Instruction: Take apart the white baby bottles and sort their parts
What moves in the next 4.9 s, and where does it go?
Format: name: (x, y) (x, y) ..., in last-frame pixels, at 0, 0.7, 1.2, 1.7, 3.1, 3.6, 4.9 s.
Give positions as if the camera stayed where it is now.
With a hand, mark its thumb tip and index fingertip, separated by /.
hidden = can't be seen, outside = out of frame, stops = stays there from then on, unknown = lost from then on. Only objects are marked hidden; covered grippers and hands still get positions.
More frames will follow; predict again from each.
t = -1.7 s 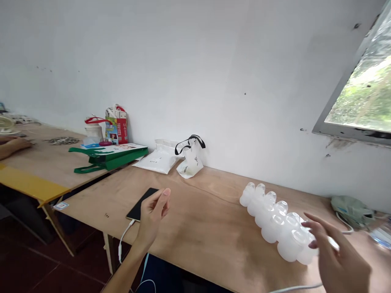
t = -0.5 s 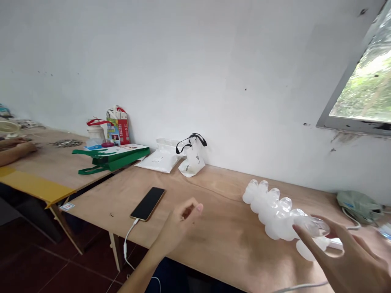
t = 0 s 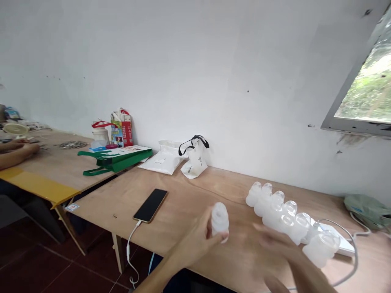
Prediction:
white baby bottle: (220, 224) (213, 210) (229, 243) (224, 231) (220, 231) (241, 222) (227, 233)
clear bottle cap: (219, 210) (194, 195) (217, 212) (215, 210) (200, 200) (194, 201) (229, 217)
clear bottle nipple: hidden hidden hidden hidden (212, 215) (233, 206) (218, 222)
white screw ring: hidden hidden hidden hidden (216, 221) (236, 213) (220, 226)
left hand: (225, 232)/(220, 222) (212, 208)/(204, 199) (219, 221)/(225, 210) (222, 218)/(220, 212) (198, 198)/(196, 195) (199, 203)/(197, 199) (221, 224)/(225, 218)

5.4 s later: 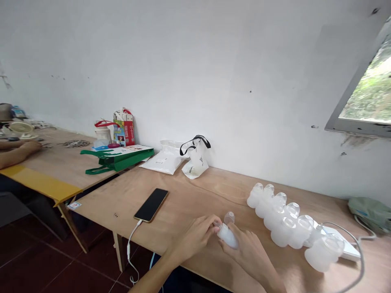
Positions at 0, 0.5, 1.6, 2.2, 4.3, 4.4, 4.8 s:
white baby bottle: (228, 236) (228, 237) (226, 240) (221, 240) hidden (205, 183) (205, 183)
clear bottle cap: (258, 188) (258, 188) (258, 188) (258, 188) (258, 188) (258, 188) (251, 185)
clear bottle nipple: (216, 226) (214, 225) (189, 210) (189, 210) (201, 210) stops
white screw ring: (221, 230) (219, 229) (218, 233) (215, 230) (212, 215) stops
left hand: (217, 227)/(222, 229) (220, 222)/(220, 225) (227, 242)/(228, 231) (222, 231)/(212, 233) (199, 213)/(201, 208) stops
right hand: (223, 238)/(226, 239) (220, 240)/(224, 241) (217, 240)/(217, 238) (215, 238)/(219, 239) unknown

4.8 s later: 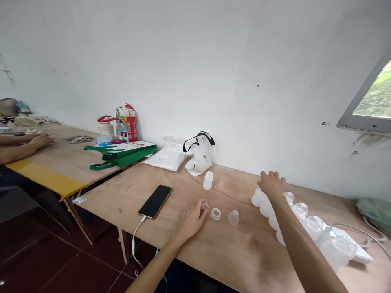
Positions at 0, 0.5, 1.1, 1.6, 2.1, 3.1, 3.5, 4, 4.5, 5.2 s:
white baby bottle: (258, 197) (241, 188) (244, 234) (244, 253) (230, 236) (249, 251) (234, 232) (261, 227) (277, 229) (244, 245)
clear bottle cap: (258, 183) (249, 180) (232, 206) (225, 225) (218, 223) (228, 232) (219, 217) (213, 205) (240, 197) (241, 197)
clear bottle nipple: hidden hidden hidden hidden hidden hidden hidden (257, 203) (274, 203) (230, 222)
white screw ring: hidden hidden hidden hidden hidden hidden hidden (255, 211) (272, 211) (232, 228)
left hand: (204, 212)/(206, 204) (205, 207)/(203, 207) (215, 205)/(217, 205) (232, 230)/(230, 226) (228, 222)/(219, 229) (229, 232)/(228, 227) (221, 211)/(219, 213) (215, 204)/(214, 200) (241, 206)/(244, 196) (233, 226)/(235, 224)
right hand: (260, 180)/(259, 177) (244, 186)/(246, 177) (239, 209)/(231, 202) (227, 237)/(224, 240) (220, 236)/(219, 230) (229, 252)/(226, 247) (224, 230)/(223, 221) (248, 213)/(249, 218) (265, 212)/(269, 224) (228, 236)/(225, 238)

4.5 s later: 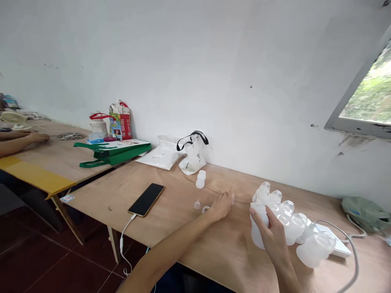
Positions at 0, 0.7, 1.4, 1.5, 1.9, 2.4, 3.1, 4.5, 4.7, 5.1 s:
white baby bottle: (260, 225) (228, 240) (228, 236) (232, 233) (238, 231) (237, 232) (234, 232) (240, 231) (241, 229) (230, 225)
clear bottle cap: (224, 215) (224, 215) (224, 215) (224, 215) (224, 215) (224, 215) (224, 215) (238, 213) stops
clear bottle cap: (230, 195) (230, 196) (230, 196) (230, 196) (230, 196) (230, 196) (230, 196) (239, 209) stops
clear bottle nipple: (197, 204) (197, 204) (197, 204) (197, 204) (197, 204) (197, 204) (193, 198) stops
clear bottle nipple: (257, 200) (214, 219) (207, 212) (200, 204) (190, 197) (196, 200) (193, 196) stops
white screw ring: (258, 208) (219, 225) (221, 224) (224, 219) (230, 216) (229, 219) (226, 220) (231, 219) (232, 217) (226, 219)
left hand: (231, 205)/(235, 195) (220, 223)/(222, 221) (208, 211)/(209, 211) (202, 204)/(201, 203) (191, 197)/(190, 198) (199, 202)/(200, 201) (191, 200)/(194, 197) unknown
right hand: (252, 210)/(255, 221) (214, 233)/(212, 235) (216, 231)/(220, 235) (220, 226)/(226, 232) (225, 221)/(233, 230) (224, 223)/(232, 231) (223, 225)/(229, 231) (228, 222)/(230, 227) (228, 221)/(233, 226) (224, 227)/(227, 211)

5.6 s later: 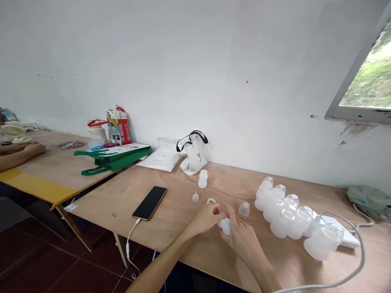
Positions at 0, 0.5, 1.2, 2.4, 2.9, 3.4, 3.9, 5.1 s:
white baby bottle: (226, 227) (224, 224) (222, 182) (216, 181) stops
white baby bottle: (282, 224) (282, 224) (282, 224) (275, 221) (242, 246) (226, 230) (222, 231) (229, 226)
white screw ring: (222, 221) (220, 213) (217, 202) (220, 200) stops
left hand: (227, 213)/(220, 218) (226, 214)/(222, 216) (214, 207)/(221, 197) (226, 213)/(231, 211) (231, 225)/(234, 218) (225, 219)/(217, 229) (224, 221)/(213, 228) (232, 223)/(230, 219)
right hand: (225, 227)/(222, 207) (228, 226)/(222, 203) (215, 181)/(218, 178) (268, 217)/(272, 220) (231, 234)/(230, 237) (226, 231)/(224, 230) (221, 231)/(220, 233) unknown

